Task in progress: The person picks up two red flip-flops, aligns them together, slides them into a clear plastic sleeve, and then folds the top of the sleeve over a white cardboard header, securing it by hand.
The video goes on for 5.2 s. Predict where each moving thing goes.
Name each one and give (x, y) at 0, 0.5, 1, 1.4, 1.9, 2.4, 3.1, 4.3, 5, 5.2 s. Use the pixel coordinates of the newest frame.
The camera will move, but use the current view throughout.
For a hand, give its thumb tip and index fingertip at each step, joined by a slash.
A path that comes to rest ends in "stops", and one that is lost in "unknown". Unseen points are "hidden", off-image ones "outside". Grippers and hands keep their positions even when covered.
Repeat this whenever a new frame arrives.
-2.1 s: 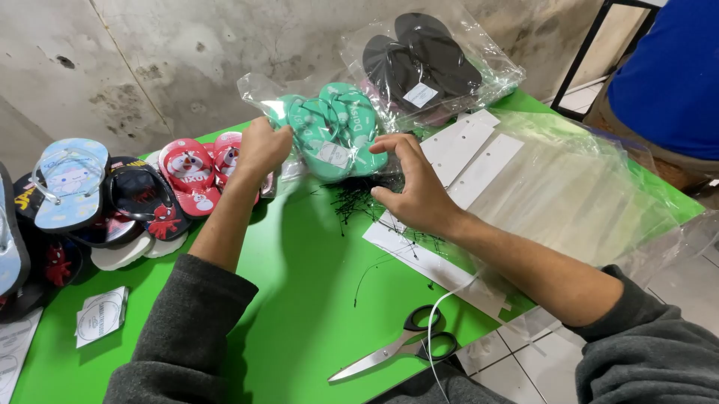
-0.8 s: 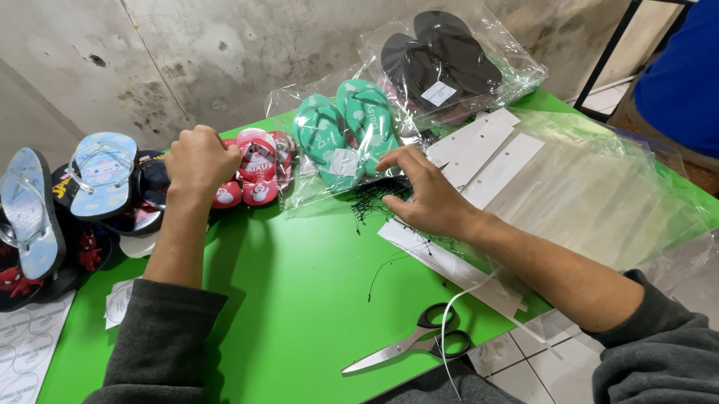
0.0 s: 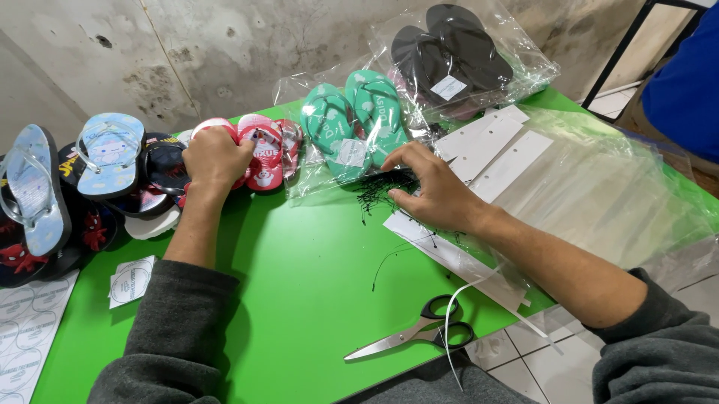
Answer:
pair of red Mixue snowman flip-flops: (240, 155) (190, 113) (271, 282) (295, 287) (317, 299) (324, 297) (328, 296) (331, 296) stops
thin black tag string: (383, 258) (383, 258) (381, 262) (373, 262) (378, 258) (370, 262) (363, 265) (351, 272) stops
left hand: (243, 144)/(229, 150) (180, 92)/(160, 116) (273, 264)/(251, 275) (298, 279)/(276, 298) (323, 298)/(305, 316) (329, 295)/(319, 304) (309, 285)/(309, 280) (321, 291)/(324, 285) (323, 297)/(328, 289) (329, 304)/(332, 287)
right hand: (394, 191)/(383, 172) (387, 226)/(382, 229) (390, 251)/(398, 245) (393, 253)/(400, 245) (393, 253)/(400, 251) (373, 254)/(384, 254) (364, 256)/(380, 257) (360, 259)/(371, 261) stops

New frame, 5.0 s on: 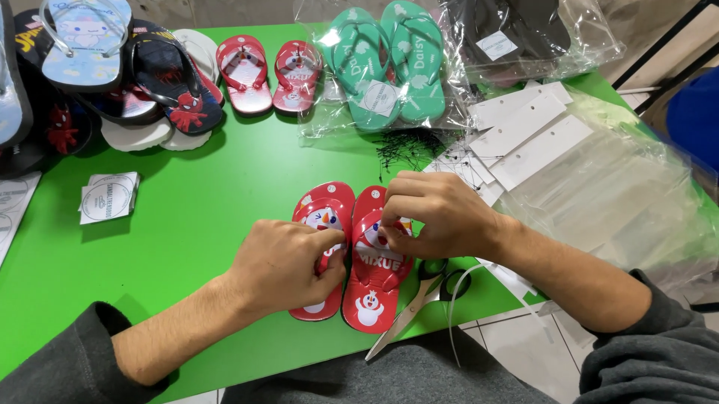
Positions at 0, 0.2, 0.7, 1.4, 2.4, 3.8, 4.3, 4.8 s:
thin black tag string: (372, 231) (371, 232) (371, 233) (365, 233) (367, 230) (368, 240) stops
left hand: (336, 254)/(341, 245) (342, 262)/(346, 243) (334, 251)/(339, 242) (349, 241)/(353, 239) (355, 238)/(363, 230) (358, 242)/(359, 240) stops
right hand: (385, 223)/(397, 226) (386, 221)/(398, 224) (385, 224)/(398, 228) (380, 228)/(384, 227) (377, 225)/(374, 221) (374, 240)/(373, 235) (375, 248)/(375, 245) (374, 247)/(374, 245)

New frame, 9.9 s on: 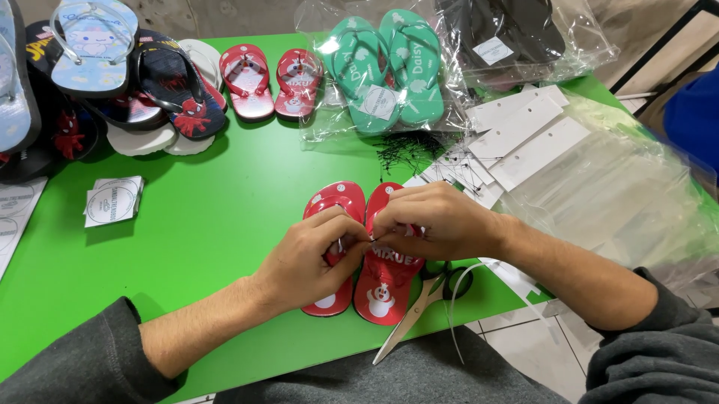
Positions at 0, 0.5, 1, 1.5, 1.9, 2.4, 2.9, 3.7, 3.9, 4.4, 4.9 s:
left hand: (365, 245)/(366, 240) (363, 247)/(365, 242) (362, 247)/(365, 241) (364, 247)/(363, 250) (365, 248)/(363, 250) (363, 246)/(364, 248) (363, 251)/(365, 249) (364, 251)/(366, 248) (364, 252)/(367, 248) (365, 253)/(367, 251) (364, 250)/(369, 255)

